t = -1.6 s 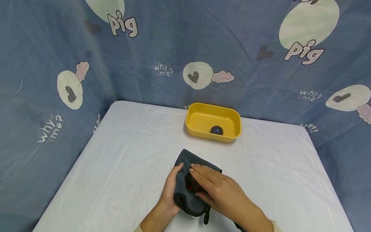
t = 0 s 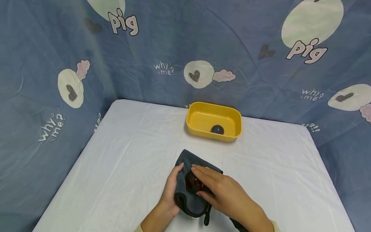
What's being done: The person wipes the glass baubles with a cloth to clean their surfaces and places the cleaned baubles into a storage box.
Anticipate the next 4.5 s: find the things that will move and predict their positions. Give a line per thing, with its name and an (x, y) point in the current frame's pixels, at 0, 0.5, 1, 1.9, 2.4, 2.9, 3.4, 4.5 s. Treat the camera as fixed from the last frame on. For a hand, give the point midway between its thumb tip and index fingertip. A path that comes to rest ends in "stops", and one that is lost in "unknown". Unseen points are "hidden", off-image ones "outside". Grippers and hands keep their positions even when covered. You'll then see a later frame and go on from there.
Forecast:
red glass bauble: (195, 181) (196, 181) (195, 181) (193, 177) (194, 177) (189, 174) (192, 175) (192, 177)
right hand: (189, 181) (189, 183) (190, 181) (185, 177) (189, 176) (184, 175) stops

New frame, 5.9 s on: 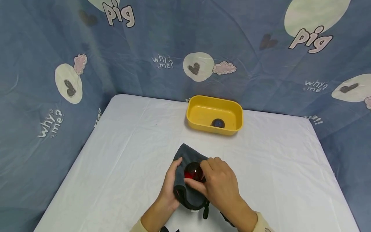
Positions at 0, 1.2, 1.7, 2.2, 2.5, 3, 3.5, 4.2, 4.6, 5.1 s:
red glass bauble: (194, 173) (195, 175) (195, 175) (196, 174) (194, 175) (194, 175) (196, 171) (197, 174) (201, 167) (215, 158)
folded dark grey cloth: (192, 177) (193, 179) (193, 179) (193, 179) (192, 178) (192, 179) (193, 176) (193, 180) (192, 178) (176, 172)
left hand: (181, 157) (182, 159) (184, 159) (183, 158) (182, 157) (183, 159) (182, 155) (182, 158) (178, 157) (159, 152)
right hand: (188, 175) (189, 178) (185, 175) (189, 173) (185, 173) (186, 174) (188, 170) (189, 171) (196, 161) (210, 153)

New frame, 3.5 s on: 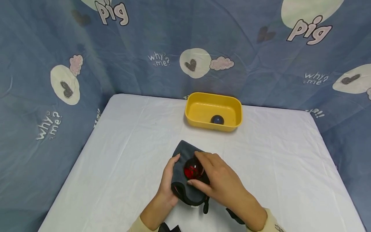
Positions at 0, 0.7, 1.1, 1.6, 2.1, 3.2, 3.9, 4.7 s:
red glass bauble: (194, 169) (195, 171) (199, 164) (212, 155) (230, 149) (232, 135) (229, 118) hidden
folded dark grey cloth: (191, 173) (192, 177) (191, 176) (175, 170) (159, 167) (151, 165) stops
left hand: (180, 153) (180, 155) (176, 155) (157, 150) (142, 150) (131, 155) (126, 162) unknown
right hand: (186, 168) (187, 169) (194, 159) (208, 151) (226, 146) (229, 131) (223, 119) unknown

